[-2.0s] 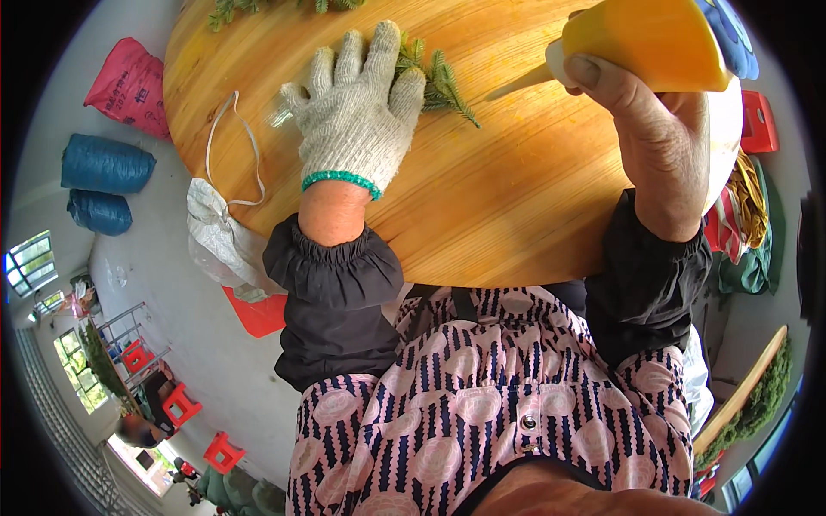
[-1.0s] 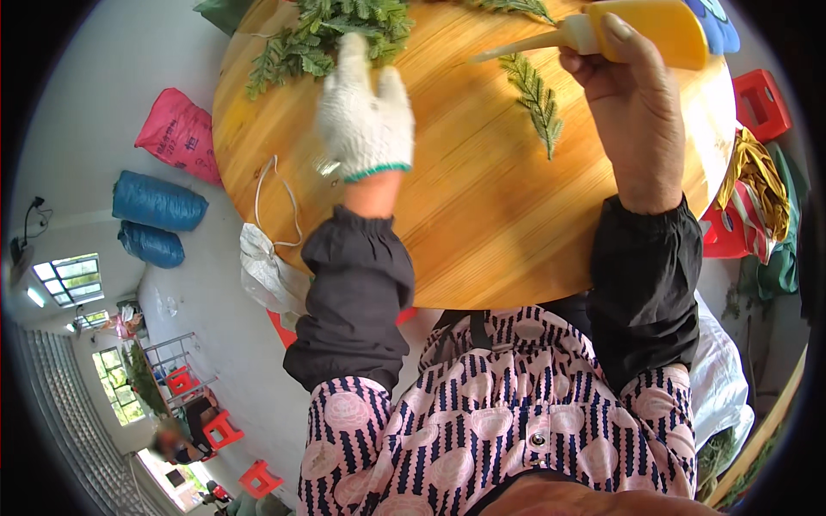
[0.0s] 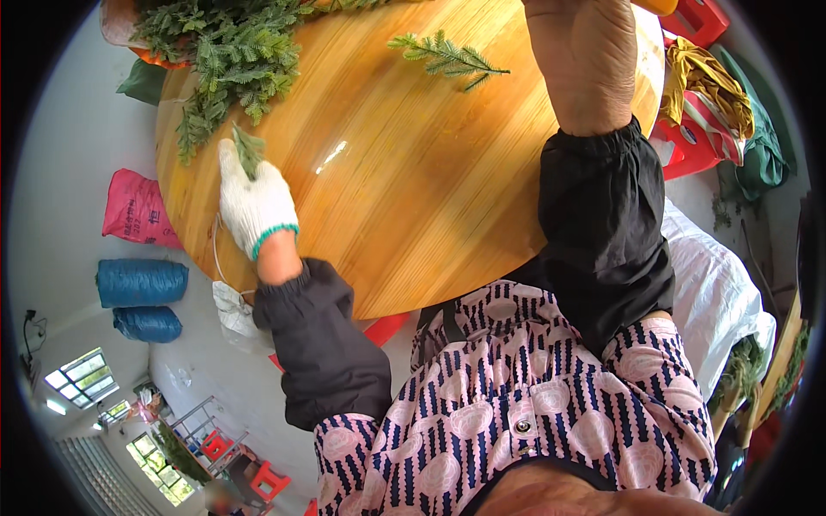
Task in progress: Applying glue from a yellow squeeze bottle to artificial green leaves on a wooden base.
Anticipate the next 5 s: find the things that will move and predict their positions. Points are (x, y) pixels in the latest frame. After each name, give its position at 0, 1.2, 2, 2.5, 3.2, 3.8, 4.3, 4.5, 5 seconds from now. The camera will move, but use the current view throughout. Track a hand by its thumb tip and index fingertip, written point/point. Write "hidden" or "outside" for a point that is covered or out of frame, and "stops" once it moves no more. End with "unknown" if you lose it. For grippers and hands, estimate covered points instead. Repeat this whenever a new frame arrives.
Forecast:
yellow squeeze glue bottle: (656, 5) outside (404, 34) (392, 57) (389, 54) (401, 58) (374, 55) stops
artificial green leaf sprig: (248, 151) (334, 153) (340, 132) (348, 131) (361, 133) (349, 126) stops
left hand: (258, 166)/(229, 145) (312, 159)/(263, 138) (347, 138)/(283, 98) (364, 148)/(296, 116) (343, 134)/(315, 106) (356, 136)/(291, 107) (359, 134)/(299, 109) (362, 133)/(304, 107) (372, 135)/(316, 98)
right hand: outside outside (397, 29)/outside (359, 126)/(338, 37) (357, 124)/(340, 34) (366, 134)/(350, 55) (345, 128)/(337, 32) (343, 112)/(349, 24) (341, 120)/(329, 49)

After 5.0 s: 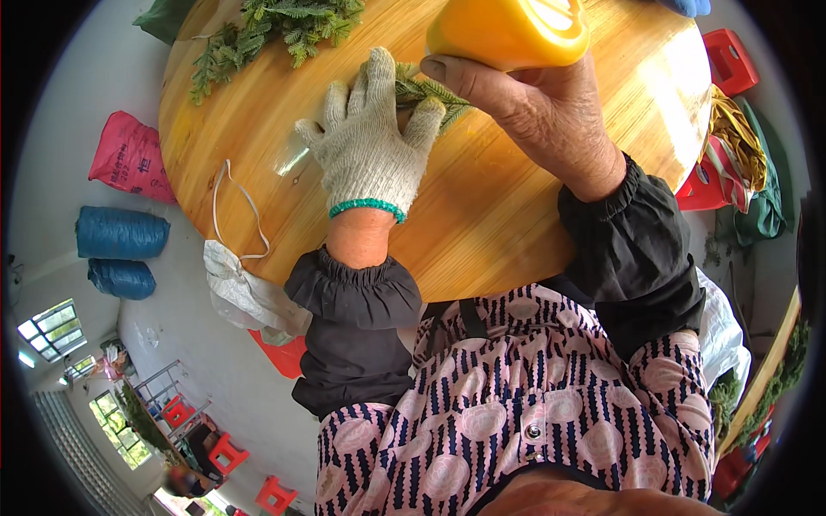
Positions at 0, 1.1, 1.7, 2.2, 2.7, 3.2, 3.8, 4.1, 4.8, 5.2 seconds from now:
yellow squeeze glue bottle: (506, 32) (536, 46) (554, 49) (569, 52) (575, 41) (596, 30) (609, 24) (614, 21) (555, 12) (521, 8)
artificial green leaf sprig: (419, 92) (419, 92) (419, 92) (419, 92) (419, 92) (419, 92) (396, 141) (359, 159) (321, 171) (341, 170)
left hand: (429, 110)/(375, 57) (427, 113)/(371, 57) (421, 117)/(365, 59) (414, 119)/(357, 62) (403, 122)/(353, 64) (416, 133)/(413, 69) (393, 122)/(398, 102) (331, 128)/(356, 99) (357, 153)/(329, 120) (367, 168)/(343, 110)
right hand: (438, 82)/(458, 3) (472, 102)/(472, 12) (490, 91)/outside (516, 86)/outside (557, 66)/outside outside outside/(621, 9) outside/(610, 8) outside/(600, 2) outside

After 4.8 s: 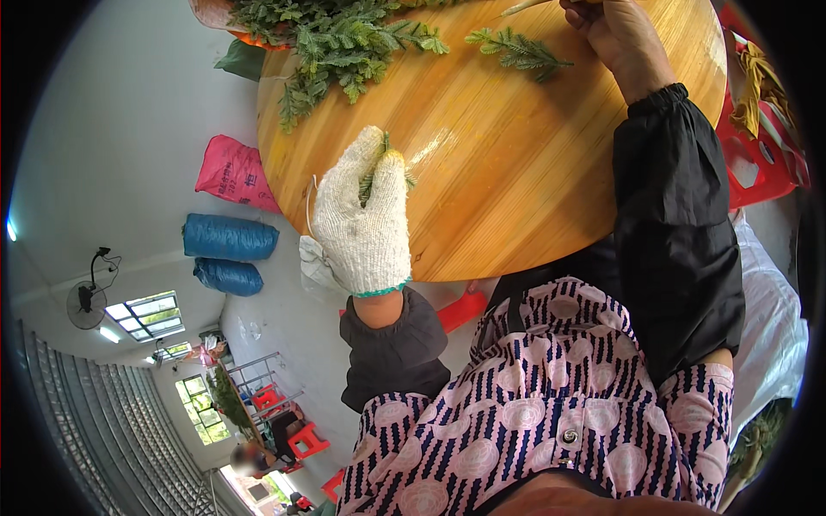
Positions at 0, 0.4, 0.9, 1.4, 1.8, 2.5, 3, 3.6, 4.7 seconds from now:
yellow squeeze glue bottle: (549, 3) (519, 9) hidden hidden hidden (681, 13) outside outside (479, 3)
artificial green leaf sprig: (377, 175) (393, 175) (418, 172) (419, 36) outside (496, 7) (496, 7) (496, 7) hidden
artificial green leaf sprig: (417, 36) (417, 36) (417, 36) (417, 36) (420, 49) (423, 65) (424, 63) (434, 94) (425, 92)
left hand: (393, 160)/(373, 138) (409, 171)/(377, 130) (417, 176)/(382, 147) (432, 53)/(421, 17) (488, 10)/outside (410, 87)/(409, 70) (404, 91)/(408, 66) (395, 100)/(376, 77) (448, 99)/(392, 68)
right hand: outside outside outside outside outside outside outside outside (438, 44)/(443, 14)

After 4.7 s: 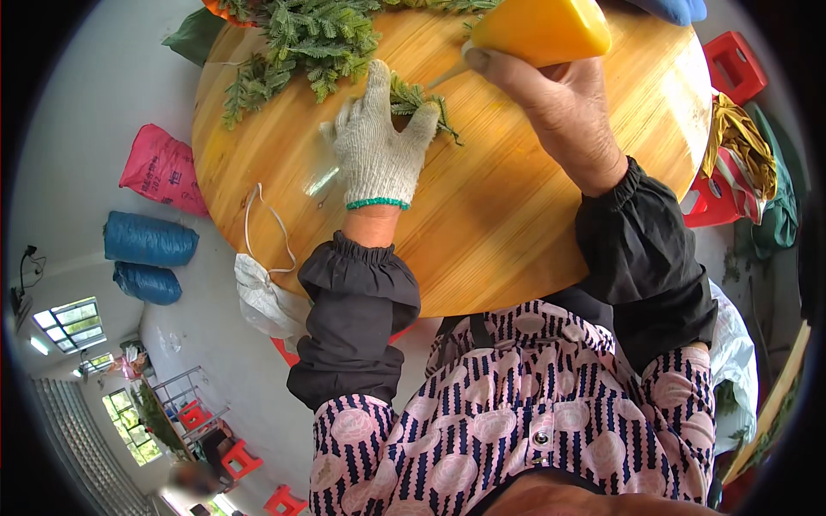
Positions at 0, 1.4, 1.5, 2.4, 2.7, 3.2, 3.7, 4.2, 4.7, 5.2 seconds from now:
yellow squeeze glue bottle: (539, 31) (450, 28) (452, 29) (450, 25) (449, 30) (496, 20) (501, 31) (508, 43) (502, 51) (518, 48)
artificial green leaf sprig: (413, 101) (436, 95) stops
left hand: (431, 112)/(376, 68) (454, 102)/(396, 64) (445, 103)/(387, 66) (452, 101)/(393, 64) (451, 101)/(392, 65) (455, 102)/(389, 63) (447, 118)/(389, 51) (446, 125)/(415, 67) (452, 118)/(414, 61) (459, 126)/(415, 57)
right hand: (482, 58)/(492, 27) (406, 78)/(410, 41) (398, 85)/(405, 39) (410, 71)/(413, 35) (407, 79)/(411, 43) (435, 74)/(430, 32) (452, 76)/(458, 14) (460, 68)/outside (458, 85)/(449, 32) (460, 88)/(456, 31)

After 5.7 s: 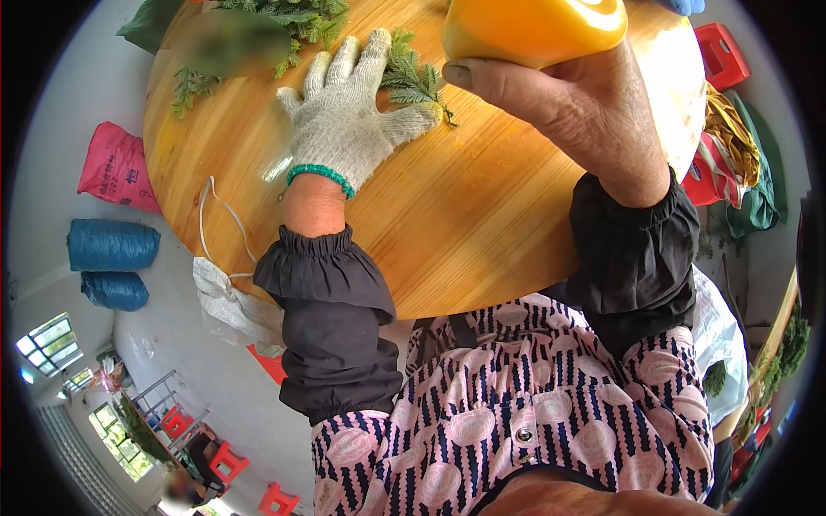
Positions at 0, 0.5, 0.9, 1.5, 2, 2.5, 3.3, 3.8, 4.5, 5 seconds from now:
yellow squeeze glue bottle: (532, 28) (634, 10) (681, 11) outside (586, 0) (555, 11) (569, 19) (551, 19) (532, 35) (550, 31)
artificial green leaf sprig: (413, 76) (413, 76) (501, 22) (479, 29) stops
artificial green leaf sprig: hidden hidden hidden (318, 30) (365, 120) (384, 130) (369, 118) (369, 118) (372, 127) (384, 119)
right hand: (467, 78)/outside outside outside outside outside (493, 20)/outside (494, 45)/outside (480, 64)/(490, 1) (457, 94)/(463, 25) (472, 84)/(490, 6)

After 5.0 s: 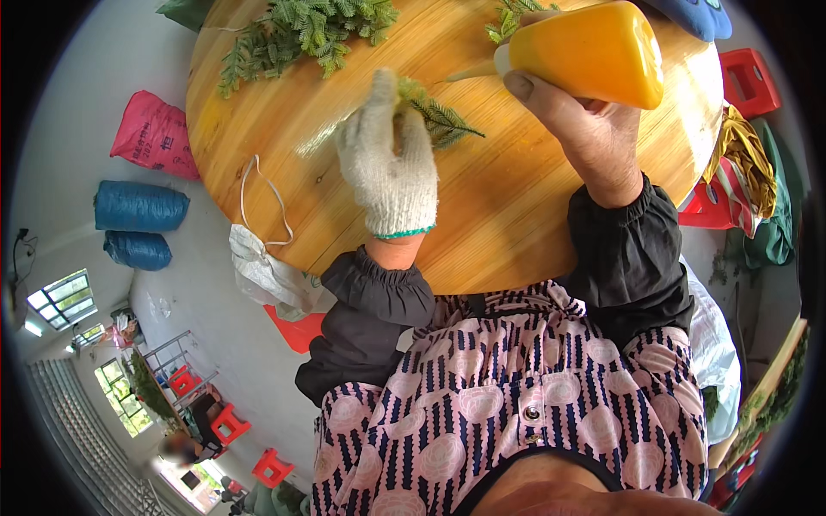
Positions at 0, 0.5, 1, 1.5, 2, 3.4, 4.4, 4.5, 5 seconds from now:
yellow squeeze glue bottle: (581, 55) (563, 70) (543, 73) (533, 57) (536, 45) (568, 60) (615, 70) (631, 65) (681, 39)
artificial green leaf sprig: (436, 114) (461, 102) (466, 95) (466, 95) (466, 95) (466, 95) (466, 95) (466, 95) (522, 55)
left hand: (404, 117)/(378, 76) (454, 106)/(427, 51) (467, 99)/(422, 45) (468, 100)/(419, 45) (470, 97)/(426, 45) (460, 111)/(442, 55) (452, 110)/(441, 55) (453, 108)/(441, 53) (476, 58)/(450, 2)
right hand: (513, 94)/(533, 28) (501, 101)/(505, 56) (489, 99)/(485, 78) (473, 98)/(470, 78) (478, 92)/(479, 61) (512, 116)/(532, 27) (574, 91)/outside (584, 66)/outside (683, 42)/(667, 10)

